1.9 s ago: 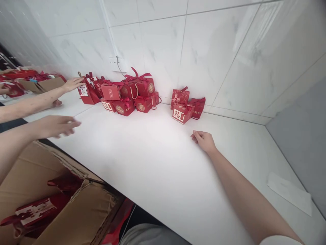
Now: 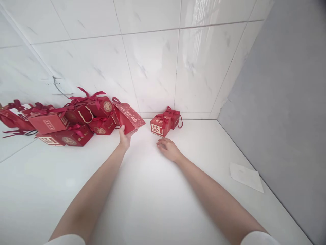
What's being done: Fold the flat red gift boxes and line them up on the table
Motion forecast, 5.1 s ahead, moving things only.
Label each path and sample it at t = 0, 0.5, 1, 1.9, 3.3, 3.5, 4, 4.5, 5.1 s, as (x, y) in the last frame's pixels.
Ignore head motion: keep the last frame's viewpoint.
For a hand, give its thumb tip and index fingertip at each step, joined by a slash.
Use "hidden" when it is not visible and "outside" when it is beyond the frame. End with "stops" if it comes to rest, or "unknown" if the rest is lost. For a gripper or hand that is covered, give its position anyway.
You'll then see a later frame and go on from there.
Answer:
red floral triangular gift box: (128, 118) (169, 160) (169, 155) (165, 155) (165, 160) (167, 162) (162, 158) (166, 163) (165, 163)
left hand: (123, 124)/(129, 118) (154, 148)/(159, 146) (164, 161)/(161, 145) (163, 162)/(161, 147) (162, 159)/(159, 150) (160, 157)/(160, 148) (151, 155)/(146, 142) (158, 153)/(156, 146) (161, 146)/(159, 146)

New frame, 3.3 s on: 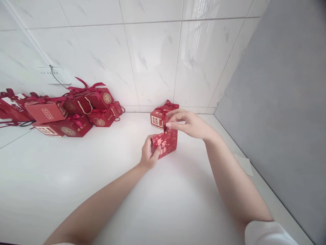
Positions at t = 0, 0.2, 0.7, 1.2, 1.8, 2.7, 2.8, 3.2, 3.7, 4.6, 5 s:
red floral triangular gift box: (165, 143) (167, 145) (162, 141) (165, 146) (164, 146) (158, 131) (158, 131) (149, 132) (149, 134) (154, 127) (156, 127)
left hand: (161, 146)/(158, 137) (160, 144)/(159, 137) (151, 141)/(146, 130) (158, 140)/(156, 134) (161, 133)/(159, 134) (152, 132)/(152, 128) (151, 132)/(153, 129) (137, 129)/(143, 129) (137, 129)/(147, 135) (146, 132)/(148, 127) (147, 134)/(148, 133)
right hand: (167, 125)/(171, 130) (167, 136)/(168, 138) (173, 134)/(159, 122) (172, 134)/(171, 139) (170, 131)/(168, 135) (167, 126)/(161, 127) (167, 126)/(162, 127) (153, 146)/(157, 127) (155, 141)/(157, 128) (163, 132)/(160, 127) (166, 132)/(166, 131)

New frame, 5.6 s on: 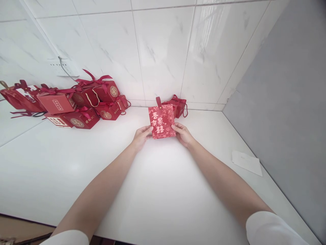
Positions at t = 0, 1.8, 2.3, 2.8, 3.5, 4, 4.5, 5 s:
red floral triangular gift box: (162, 122) (159, 124) (163, 122) (159, 123) (159, 123) (159, 126) (153, 124) (161, 136)
left hand: (153, 127)/(155, 127) (152, 127)/(160, 123) (163, 136)/(162, 126) (148, 126)/(157, 127) (147, 124)/(153, 122) (151, 125)/(153, 120) (141, 122)/(149, 121) (140, 118)/(153, 119)
right hand: (172, 125)/(173, 126) (166, 137)/(160, 122) (174, 123)/(162, 125) (168, 128)/(162, 126) (169, 130)/(170, 117) (170, 132)/(167, 121) (170, 130)/(164, 124) (170, 126)/(165, 127)

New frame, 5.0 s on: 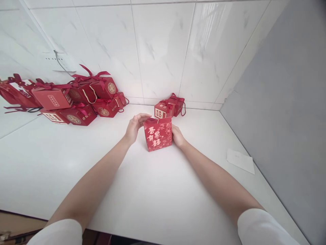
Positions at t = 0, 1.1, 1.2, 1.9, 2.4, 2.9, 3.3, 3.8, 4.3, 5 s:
red floral triangular gift box: (158, 134) (154, 137) (154, 137) (155, 137) (155, 137) (156, 136) (157, 137) (156, 137) (154, 124) (152, 128)
left hand: (138, 116)/(151, 118) (155, 124)/(152, 129) (156, 122)/(148, 130) (157, 122)/(149, 130) (157, 122)/(147, 130) (156, 122)/(146, 129) (158, 126)/(157, 127) (155, 126)/(153, 130) (144, 121)/(148, 122) (142, 122)/(149, 126)
right hand: (167, 125)/(162, 126) (163, 135)/(158, 123) (162, 135)/(158, 124) (163, 134)/(158, 125) (166, 134)/(159, 127) (167, 131)/(169, 118) (161, 129)/(163, 129) (160, 127)/(162, 128) (163, 127)/(162, 121) (158, 132)/(160, 121)

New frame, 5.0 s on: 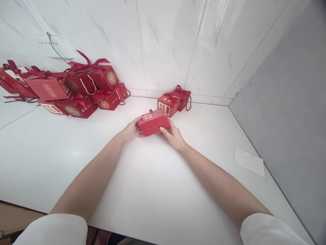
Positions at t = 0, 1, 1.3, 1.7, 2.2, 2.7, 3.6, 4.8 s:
red floral triangular gift box: (154, 123) (153, 123) (151, 120) (152, 125) (152, 124) (151, 122) (151, 122) (155, 133)
left hand: (143, 116)/(151, 120) (143, 117)/(150, 120) (145, 120)/(149, 116) (146, 121)/(149, 117) (145, 122)/(149, 118) (146, 122)/(150, 118) (146, 122)/(150, 118) (137, 115)/(140, 113)
right hand: (161, 128)/(162, 116) (159, 130)/(162, 118) (156, 136)/(164, 114) (156, 139)/(155, 124) (156, 139)/(155, 124) (156, 139)/(155, 124) (155, 138)/(155, 124) (180, 116)/(170, 119)

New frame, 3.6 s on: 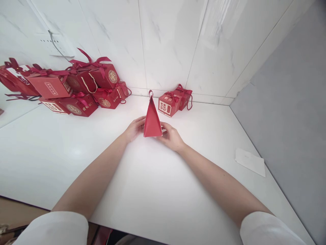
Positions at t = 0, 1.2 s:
red floral triangular gift box: (152, 120) (156, 132)
left hand: (147, 120)/(151, 117) (138, 114)/(141, 111)
right hand: (156, 137)/(156, 123) (181, 115)/(171, 118)

